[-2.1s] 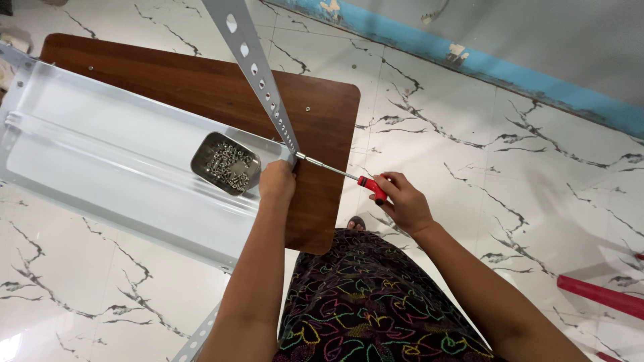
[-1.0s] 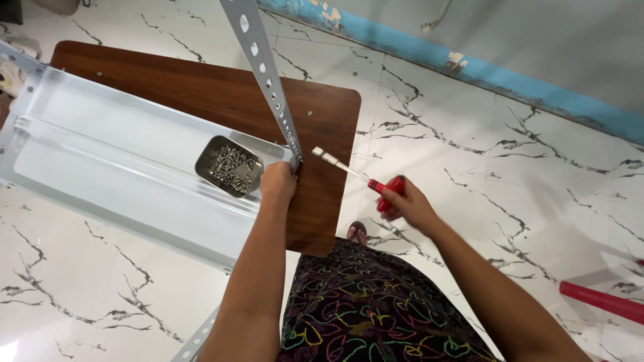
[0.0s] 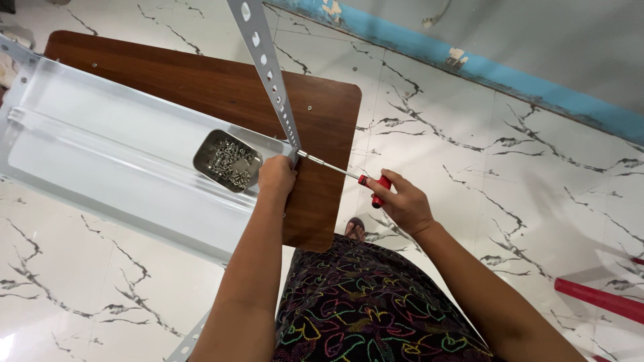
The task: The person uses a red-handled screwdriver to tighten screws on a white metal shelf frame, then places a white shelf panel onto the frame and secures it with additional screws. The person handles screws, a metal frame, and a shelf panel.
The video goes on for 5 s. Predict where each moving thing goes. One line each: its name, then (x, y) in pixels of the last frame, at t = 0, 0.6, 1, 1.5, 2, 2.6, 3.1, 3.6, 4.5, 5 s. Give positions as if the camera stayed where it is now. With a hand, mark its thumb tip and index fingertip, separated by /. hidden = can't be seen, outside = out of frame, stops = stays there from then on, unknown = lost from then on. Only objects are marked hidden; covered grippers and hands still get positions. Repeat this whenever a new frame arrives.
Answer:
red T-handle socket screwdriver: (362, 180) (361, 180) (376, 177) (361, 184) (358, 178) (357, 182) (391, 186) (388, 198) (439, 162) (377, 89)
metal tin of screws: (227, 161) (227, 161) (227, 161) (227, 161) (227, 161) (227, 161) (227, 161) (230, 158) (339, 120) (303, 94)
left hand: (293, 174)/(291, 168) (294, 174)/(291, 168) (295, 174)/(291, 168) (295, 175)/(291, 167) (295, 175)/(291, 169) (296, 174)/(292, 168) (277, 175)/(263, 166) (249, 179)/(244, 177) (339, 151)/(336, 147) (315, 125)/(310, 126)
right hand: (373, 195)/(368, 181) (382, 173)/(372, 193) (388, 186)/(390, 183) (371, 198)/(374, 183) (373, 197)/(363, 178) (367, 196)/(372, 186) (403, 193)/(401, 192) (404, 206)/(397, 205) (451, 172)/(447, 172) (390, 98)/(394, 94)

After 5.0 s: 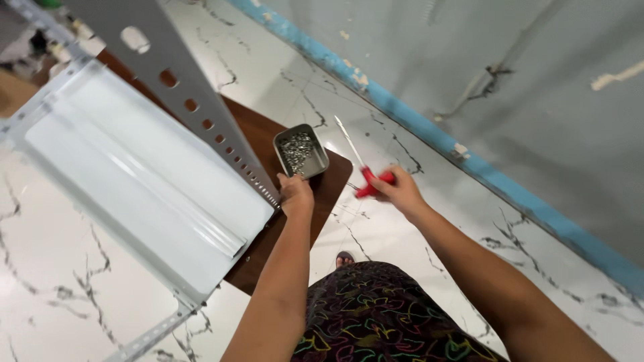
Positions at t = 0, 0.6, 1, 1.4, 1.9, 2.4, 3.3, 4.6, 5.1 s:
red T-handle socket screwdriver: (364, 170) (297, 164) (293, 168) (283, 169) stops
white metal shelf with slotted legs: (141, 176) (141, 176) (141, 176) (141, 176) (129, 189) (124, 190) (144, 177) (52, 301) (29, 295)
left hand: (304, 181)/(300, 180) (280, 240)/(275, 238) (255, 273)/(251, 270) (205, 322)/(202, 308) (198, 305)/(194, 292) (229, 304)/(218, 295) (140, 231)/(148, 226) (39, 329)/(44, 330) (15, 318)/(29, 306)
right hand: (374, 180)/(380, 177) (304, 172)/(309, 164) (311, 183)/(312, 159) (313, 274)/(323, 251) (302, 348)/(311, 325) (229, 361)/(266, 329) (228, 305)/(250, 301) outside (110, 320)/(133, 311)

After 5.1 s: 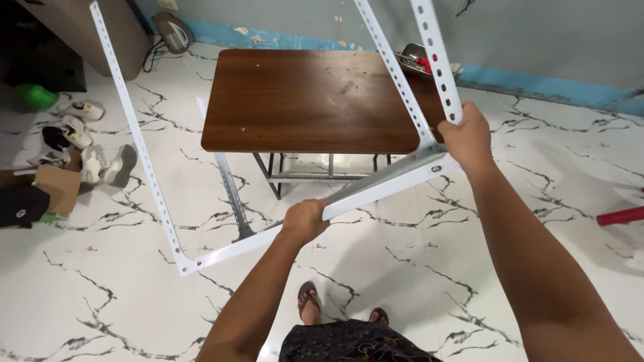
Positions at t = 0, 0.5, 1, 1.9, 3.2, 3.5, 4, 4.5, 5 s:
white metal shelf with slotted legs: (322, 206) (323, 210) (325, 180) (218, 182) outside outside (402, 318) (451, 264) (460, 230)
left hand: (326, 223)/(330, 210) (313, 216)/(319, 203) (306, 190)/(304, 178) (133, 199)/(129, 202) outside/(112, 347) (251, 315)/(227, 296) (451, 250)/(411, 230) (500, 194)/(461, 193) (487, 175)/(459, 173)
right hand: (445, 125)/(453, 117) (421, 105)/(434, 89) (430, 187)/(414, 193) (301, 152)/(282, 150) outside outside outside/(499, 347) (573, 308)/(534, 299) (563, 267)/(532, 265)

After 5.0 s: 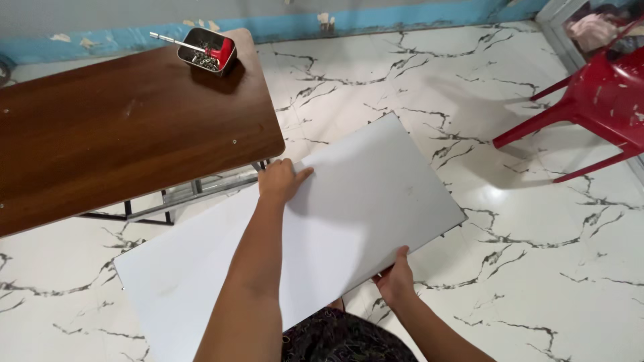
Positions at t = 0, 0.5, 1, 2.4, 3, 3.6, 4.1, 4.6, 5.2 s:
white metal shelf with slotted legs: (297, 241) (299, 228) (288, 226) (243, 245) (236, 273) outside outside stops
left hand: (311, 171)/(289, 173) (221, 260)/(190, 249) (249, 320)/(260, 316) (229, 334)/(209, 336) (188, 355)/(205, 342) outside (279, 295)/(286, 293) (226, 193)/(235, 197) (225, 223)/(213, 244)
right hand: (405, 247)/(386, 248) (460, 210)/(465, 219) (444, 200)/(444, 186) (448, 290)/(443, 286) (396, 250)/(401, 243) (301, 241)/(293, 227) (350, 199)/(348, 199) (327, 119)/(324, 122) (250, 65)/(217, 59)

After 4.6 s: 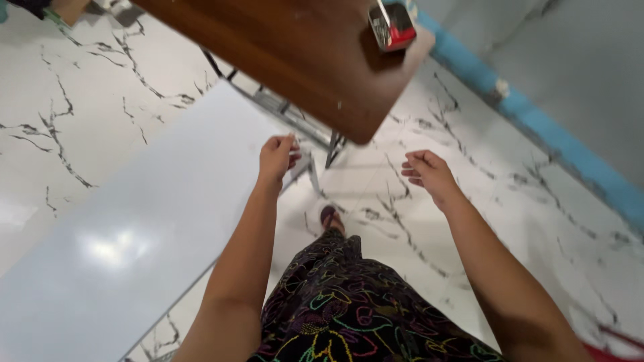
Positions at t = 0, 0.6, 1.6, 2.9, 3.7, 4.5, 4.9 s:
red T-handle socket screwdriver: (392, 30) (389, 35) (352, 70) (358, 146) (352, 150) (349, 149) (357, 147)
white metal shelf with slotted legs: (141, 231) (141, 231) (179, 234) (198, 302) stops
left hand: (292, 133)/(294, 141) (270, 150)/(249, 155) (244, 242)/(259, 238) (333, 198)/(285, 199) stops
right hand: (412, 158)/(408, 159) (404, 67)/(386, 40) (379, 104)/(353, 74) (362, 121)/(367, 139) (355, 125)/(361, 143) (348, 132)/(359, 138) (375, 140)/(374, 126)

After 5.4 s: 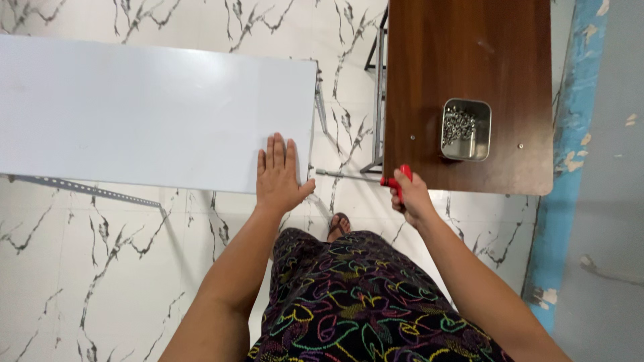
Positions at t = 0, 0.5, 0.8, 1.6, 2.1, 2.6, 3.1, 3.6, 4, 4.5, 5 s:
red T-handle socket screwdriver: (381, 181) (377, 174) (376, 172) (383, 178) (377, 168) (395, 173) (381, 174) (377, 177) (388, 170) (385, 174) (376, 174)
left hand: (311, 181)/(287, 140) (313, 181)/(287, 139) (312, 180)/(287, 139) (312, 181)/(287, 140) (313, 181)/(288, 139) (289, 195)/(283, 201) (292, 186)/(294, 183) stops
right hand: (398, 170)/(399, 178) (391, 162)/(392, 171) (385, 182)/(387, 175) (406, 164)/(394, 176) (396, 152)/(386, 164) (422, 170)/(415, 164) (405, 160)/(396, 166) (394, 166)/(389, 175) (406, 178)/(404, 160) (409, 163)/(403, 167) (397, 162)/(387, 176)

